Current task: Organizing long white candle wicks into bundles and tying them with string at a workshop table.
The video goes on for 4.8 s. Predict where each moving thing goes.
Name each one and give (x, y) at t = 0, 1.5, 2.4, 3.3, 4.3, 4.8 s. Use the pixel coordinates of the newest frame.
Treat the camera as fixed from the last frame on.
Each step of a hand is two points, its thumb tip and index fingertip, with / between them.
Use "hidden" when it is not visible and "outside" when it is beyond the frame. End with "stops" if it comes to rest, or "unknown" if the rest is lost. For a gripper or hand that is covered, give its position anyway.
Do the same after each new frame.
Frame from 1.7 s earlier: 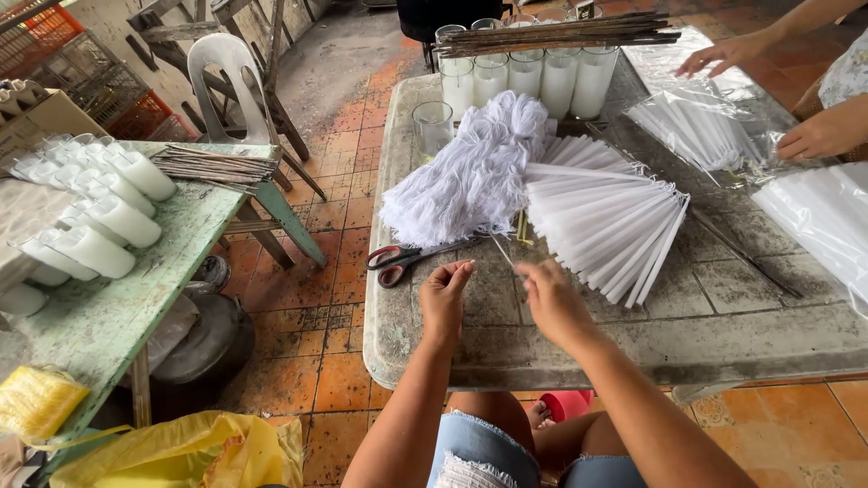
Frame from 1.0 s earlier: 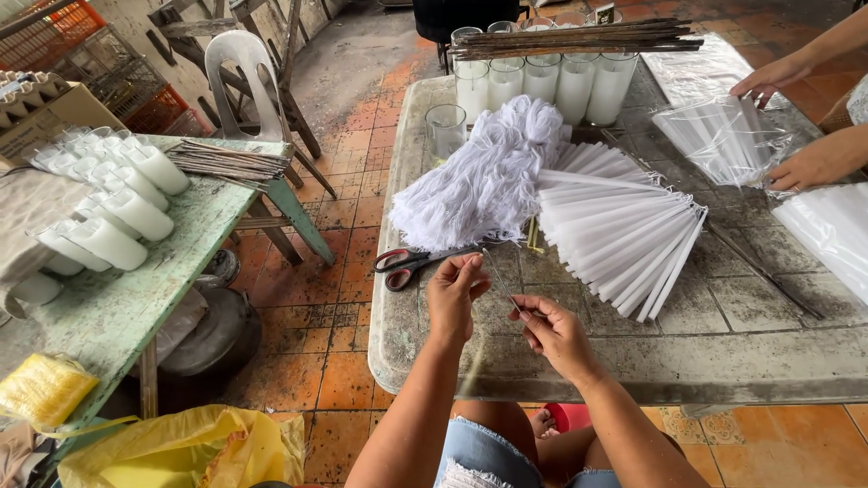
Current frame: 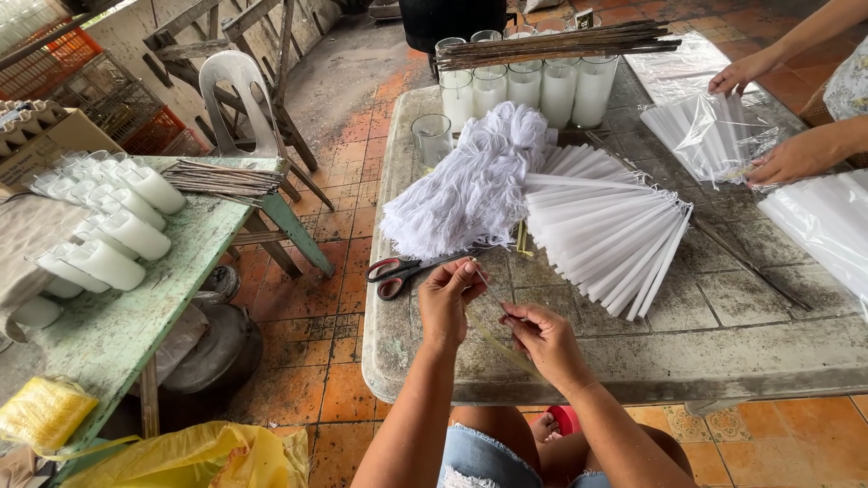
long dark wooden stick: (746, 260) (746, 260) (746, 260) (778, 257) (687, 242) (651, 184)
bunch of long white candles: (606, 233) (606, 233) (606, 233) (606, 233) (612, 284) (571, 251)
thin metal wire needle: (492, 293) (451, 288) (466, 286) stops
yellow tying string: (503, 350) (413, 305) (417, 334) stops
left hand: (473, 263)/(472, 264) (405, 285)/(406, 279) (413, 294)/(418, 293) (410, 294)/(415, 292) (469, 203)/(466, 149) (421, 184)/(416, 185)
right hand: (509, 320)/(502, 306) (478, 303)/(477, 285) (813, 298)/(805, 289) (801, 276)/(808, 276) (790, 275)/(769, 239) (770, 260)/(801, 234)

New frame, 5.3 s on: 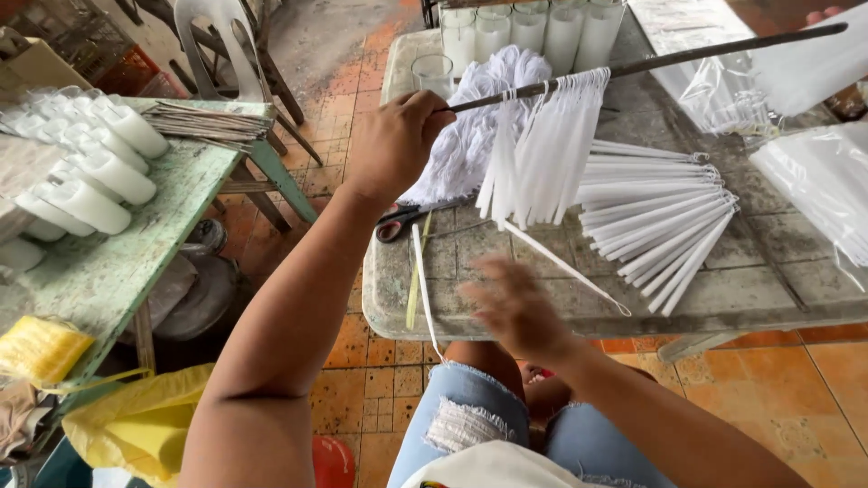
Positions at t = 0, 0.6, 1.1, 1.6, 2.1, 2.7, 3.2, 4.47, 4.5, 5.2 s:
long dark wooden stick: (637, 66) (642, 74) (637, 54) (573, 103) (561, 115) (562, 121) (576, 122) (535, 153) (533, 149) (541, 107)
bunch of long white candles: (545, 152) (560, 158) (546, 156) (504, 196) (497, 197) (495, 202) (503, 202) (500, 215) (498, 216) (551, 210)
yellow tying string: (415, 278) (457, 272) (571, 232) (575, 233) stops
single thin white candle: (422, 278) (487, 254) (576, 245) (579, 241) (569, 235) (554, 230) stops
left hand: (451, 111)/(440, 117) (463, 119)/(455, 121) (447, 106)/(436, 115) (407, 160)/(395, 170) (402, 169)/(392, 179) (404, 169)/(393, 179) (416, 168)/(409, 177) (462, 167)/(453, 169) (469, 163)/(462, 167) (382, 129)/(387, 119)
right hand: (477, 307)/(465, 288) (510, 284)/(505, 276) (574, 265)/(566, 255) (574, 263)/(567, 256) (575, 260)/(568, 254) (635, 220)/(673, 188) (643, 226)/(677, 204) (549, 159)/(554, 145) (540, 157)/(546, 144) (581, 130)/(556, 101)

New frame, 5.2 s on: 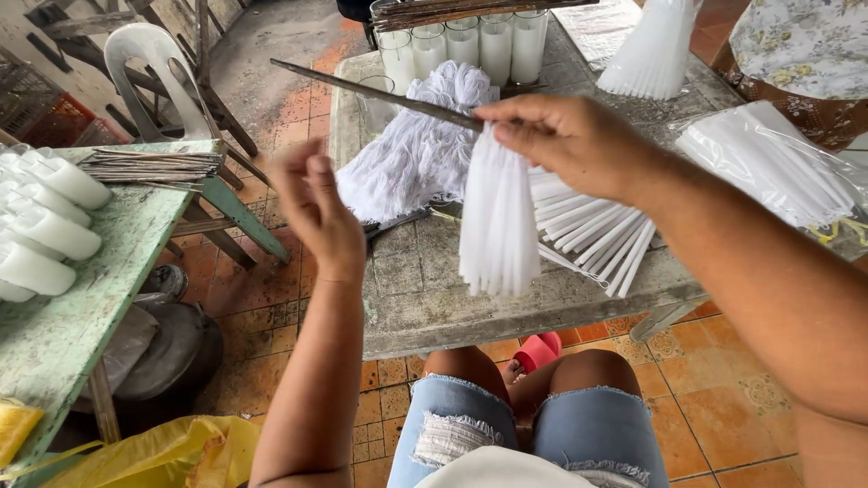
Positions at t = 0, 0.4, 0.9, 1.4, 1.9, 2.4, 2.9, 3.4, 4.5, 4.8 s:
long dark wooden stick: (468, 122) (568, 120) (482, 240) (371, 341) (440, 314) (473, 309) (501, 370) (490, 369) (502, 346) (501, 333)
bunch of long white candles: (498, 217) (591, 225) (504, 314) (424, 392) (455, 356) (484, 361) (532, 452) (526, 448) (543, 446) (540, 436)
yellow tying string: (445, 216) (482, 227) (487, 233) stops
left hand: (317, 161)/(321, 150) (497, 252)/(505, 245) (447, 283)/(505, 251) (405, 407)/(429, 352) (449, 364)/(445, 318) (421, 263)/(462, 293) (537, 370)/(561, 371) (522, 408)/(519, 390) (547, 404)/(540, 388) (526, 396)/(533, 378)
right hand: (506, 140)/(481, 115) (631, 137)/(611, 127) (518, 258)/(473, 245) (379, 358)/(393, 355) (470, 309)/(457, 305) (593, 370)/(581, 338) (534, 402)/(513, 354) (551, 412)/(548, 398) (567, 396)/(563, 393) (574, 394)/(558, 353)

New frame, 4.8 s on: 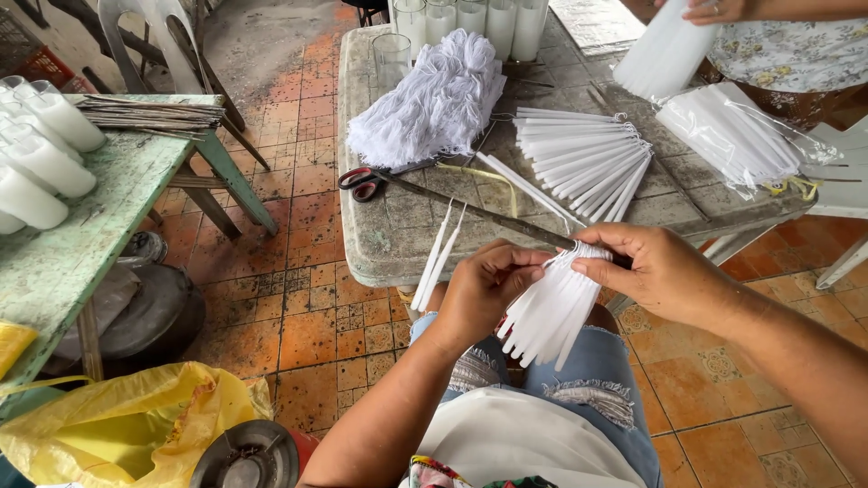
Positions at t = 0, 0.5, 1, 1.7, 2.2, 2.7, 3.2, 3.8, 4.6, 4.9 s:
long dark wooden stick: (518, 226) (519, 228) (516, 229) (506, 232) (496, 228) (489, 220) (490, 217) (490, 211) (490, 214) (494, 222)
left hand: (541, 273)/(547, 258) (550, 267)/(545, 266) (560, 273)/(554, 265) (536, 258)/(534, 261) (522, 254)/(518, 257) (504, 243)/(487, 253) (516, 254)/(514, 247) (525, 254)/(522, 254) (553, 263)/(547, 258) (573, 273)/(548, 275)
right hand: (581, 270)/(567, 244) (581, 266)/(583, 270) (580, 267)/(584, 276) (571, 273)/(577, 278) (567, 269)/(567, 263) (570, 263)/(579, 268) (577, 263)/(575, 255) (586, 263)/(582, 242) (581, 258)/(582, 261) (581, 263)/(584, 259)

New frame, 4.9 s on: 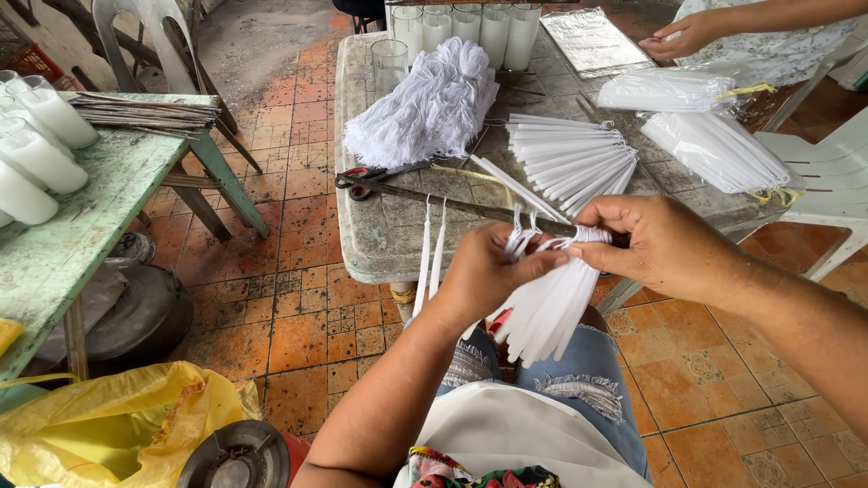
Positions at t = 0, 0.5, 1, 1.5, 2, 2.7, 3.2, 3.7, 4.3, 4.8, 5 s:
long dark wooden stick: (491, 213) (485, 185) (488, 179) (494, 202) (485, 215) (496, 230) (492, 225) (493, 217) (492, 207) (493, 216) (494, 218)
left hand: (566, 260)/(542, 262) (547, 228)/(515, 249) (550, 228)/(525, 242) (548, 239)/(526, 246) (532, 257)/(549, 244) (539, 297)/(551, 266) (550, 286)/(559, 271) (551, 275)/(559, 271) (554, 265)/(564, 251) (545, 260)/(549, 267) (547, 261)/(551, 268)
right hand: (573, 252)/(575, 248) (567, 240)/(580, 247) (580, 239)/(560, 215) (571, 239)/(576, 250) (562, 254)/(571, 270) (564, 263)/(559, 266) (569, 267)/(579, 279) (581, 260)/(564, 239) (574, 254)/(568, 252) (575, 258)/(573, 264) (577, 259)/(586, 270)

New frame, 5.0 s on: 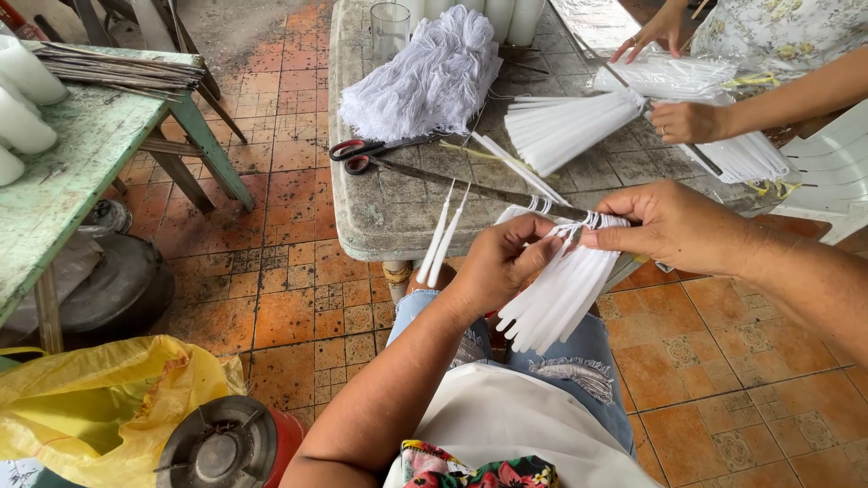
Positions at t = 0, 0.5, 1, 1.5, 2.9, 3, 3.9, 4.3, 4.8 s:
left hand: (556, 241)/(559, 249) (574, 258)/(571, 251) (562, 241)/(563, 238) (576, 253)/(580, 233) (558, 233)/(519, 252) (562, 233)/(523, 254) (573, 244)/(534, 254) (575, 249)/(561, 256) (589, 248)/(554, 250)
right hand: (586, 240)/(593, 252) (585, 236)/(591, 249) (580, 229)/(576, 241) (600, 238)/(577, 220) (589, 235)/(579, 226) (590, 235)/(582, 228) (598, 238)/(586, 233) (596, 241)/(586, 236) (588, 229)/(594, 236)

